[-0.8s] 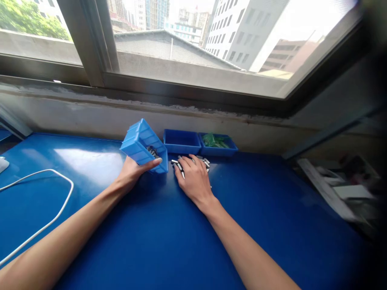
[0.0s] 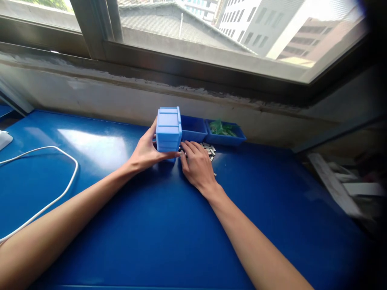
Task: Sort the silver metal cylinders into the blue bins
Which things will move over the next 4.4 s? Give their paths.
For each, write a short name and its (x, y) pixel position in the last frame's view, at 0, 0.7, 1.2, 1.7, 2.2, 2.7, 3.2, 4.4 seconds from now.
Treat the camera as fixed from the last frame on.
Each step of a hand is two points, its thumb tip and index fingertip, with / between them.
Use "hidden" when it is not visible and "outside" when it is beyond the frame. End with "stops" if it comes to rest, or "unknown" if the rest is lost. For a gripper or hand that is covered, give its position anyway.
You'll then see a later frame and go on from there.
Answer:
blue plastic bin: (169, 133) (183, 135) (150, 121) (143, 114) (146, 122) stops
pile of small silver metal parts: hidden (182, 166) (176, 157) (176, 158) (176, 158) (178, 159) (177, 155) (188, 164)
left hand: (179, 155)/(172, 134) (181, 153)/(172, 120) (154, 122)/(155, 121) (150, 127)/(155, 136) (157, 138)/(155, 124) (166, 145)/(168, 138) (170, 140)/(173, 140) (195, 141)/(202, 136)
right hand: (184, 151)/(182, 142) (187, 153)/(183, 146) (179, 149)/(177, 138) (159, 122)/(159, 121) (168, 133)/(164, 123) (175, 176)/(177, 149) (171, 164)/(180, 143) (234, 149)/(239, 142)

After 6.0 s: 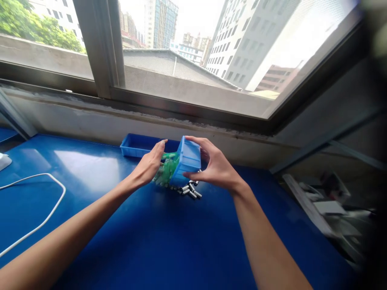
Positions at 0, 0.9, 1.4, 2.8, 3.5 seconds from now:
blue plastic bin: (186, 161) (229, 158) (213, 159) (208, 156) (208, 156)
green bag of metal pins: hidden hidden (194, 218) (194, 218) (185, 200)
green bag of metal pins: hidden hidden (176, 207) (176, 207) (169, 192)
left hand: (163, 143)/(167, 140) (188, 175)/(189, 165) (197, 175)/(195, 165) (170, 177)/(171, 168) (169, 181)/(174, 172)
right hand: (185, 175)/(185, 138) (233, 161)/(232, 135) (225, 167)/(226, 154) (177, 195)/(181, 171) (179, 185)/(180, 175)

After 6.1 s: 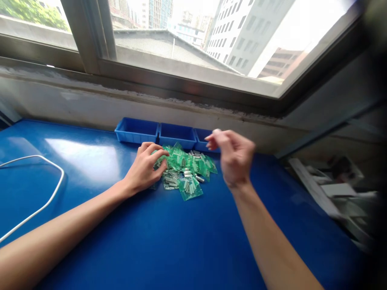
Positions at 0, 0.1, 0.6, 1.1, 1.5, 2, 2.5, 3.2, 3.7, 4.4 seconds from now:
green bag of metal pins: hidden hidden hidden (195, 147) (202, 141) (204, 140) (204, 140) hidden hidden hidden
green bag of metal pins: hidden hidden hidden hidden hidden hidden (172, 153) (201, 139) (205, 141) hidden
green bag of metal pins: hidden hidden hidden hidden hidden hidden hidden hidden (185, 160) (190, 150)
left hand: (165, 160)/(169, 156) (166, 160)/(170, 156) (175, 162)/(170, 158) (199, 142)/(191, 144) (191, 153)/(189, 147) (179, 154)/(177, 147) (173, 146)/(179, 136) (189, 148)/(191, 135) (185, 162)/(189, 151) (188, 151)/(191, 145)

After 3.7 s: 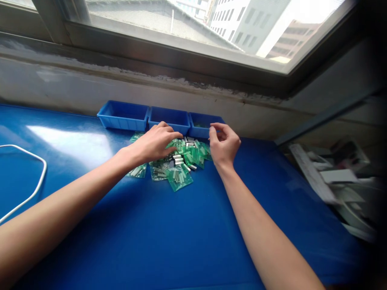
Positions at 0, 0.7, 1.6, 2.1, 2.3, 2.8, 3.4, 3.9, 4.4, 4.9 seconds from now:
green bag of metal pins: (176, 146) (181, 135) (209, 121) (203, 125) hidden hidden hidden hidden hidden hidden
green bag of metal pins: (205, 151) (205, 151) (205, 151) (204, 152) (210, 151) (195, 134) (211, 119) (207, 125) hidden hidden
green bag of metal pins: hidden hidden (192, 155) (192, 155) (192, 155) (192, 155) (192, 155) (193, 156) (203, 137) (199, 129)
left hand: (177, 148)/(183, 137) (180, 136)/(184, 129) (186, 136)/(185, 137) (189, 147)/(189, 147) (188, 146)/(189, 146) (195, 138)/(185, 144) (192, 132)/(187, 137) (188, 145)/(188, 142) (197, 143)/(192, 146) (191, 138)/(187, 142)
right hand: (212, 126)/(210, 125) (194, 135)/(191, 133) (209, 125)/(212, 125) (200, 150)/(207, 145) (202, 147)/(212, 146) (200, 141)/(198, 138) (213, 128)/(216, 129) (198, 164)/(202, 153) (204, 145)/(200, 142) (209, 132)/(210, 131)

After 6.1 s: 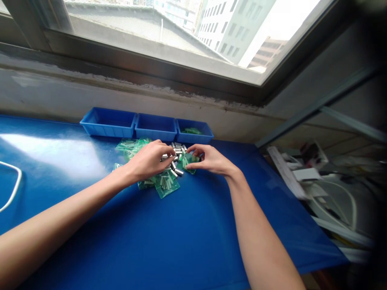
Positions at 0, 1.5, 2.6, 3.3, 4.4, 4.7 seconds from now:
green bag of metal pins: (189, 162) (192, 130) hidden hidden hidden hidden
green bag of metal pins: hidden hidden (166, 139) (168, 143) (188, 127) hidden
green bag of metal pins: hidden hidden (145, 170) (145, 170) (147, 166) (153, 156)
left hand: (174, 158)/(175, 159) (171, 137)/(168, 143) (170, 136)/(164, 141) (172, 138)/(165, 144) (150, 176)/(157, 162) (158, 162)/(155, 154)
right hand: (186, 167)/(187, 155) (193, 138)/(193, 136) (175, 146)/(176, 145) (178, 146)/(178, 148) (175, 144)/(176, 144) (173, 146)/(172, 145)

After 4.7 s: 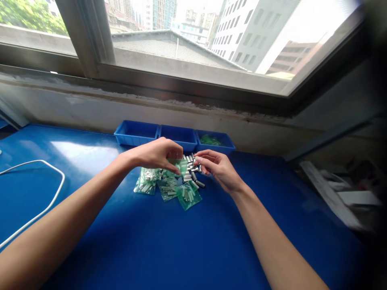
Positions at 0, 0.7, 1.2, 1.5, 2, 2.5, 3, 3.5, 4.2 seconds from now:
green bag of metal pins: (177, 167) (192, 155) (213, 140) hidden hidden hidden hidden hidden hidden
green bag of metal pins: hidden hidden (156, 154) (154, 157) (165, 146) (189, 150) (193, 154) (213, 140) (213, 140)
green bag of metal pins: (188, 195) (188, 195) (188, 195) (188, 195) (188, 195) (188, 195) (188, 195) (188, 195) (195, 189)
left hand: (182, 174)/(178, 165) (189, 155)/(184, 158) (159, 156)/(161, 153) (149, 160)/(159, 151) (160, 149)/(166, 147) (185, 154)/(187, 148) (186, 153)/(183, 151) (184, 162)/(182, 162) (185, 186)/(180, 186)
right hand: (196, 159)/(194, 157) (195, 162)/(195, 165) (213, 146)/(211, 144) (205, 150)/(203, 150) (200, 152)/(198, 152) (194, 158)/(193, 157) (199, 157)/(200, 158) (203, 151)/(201, 149) (195, 161)/(193, 161)

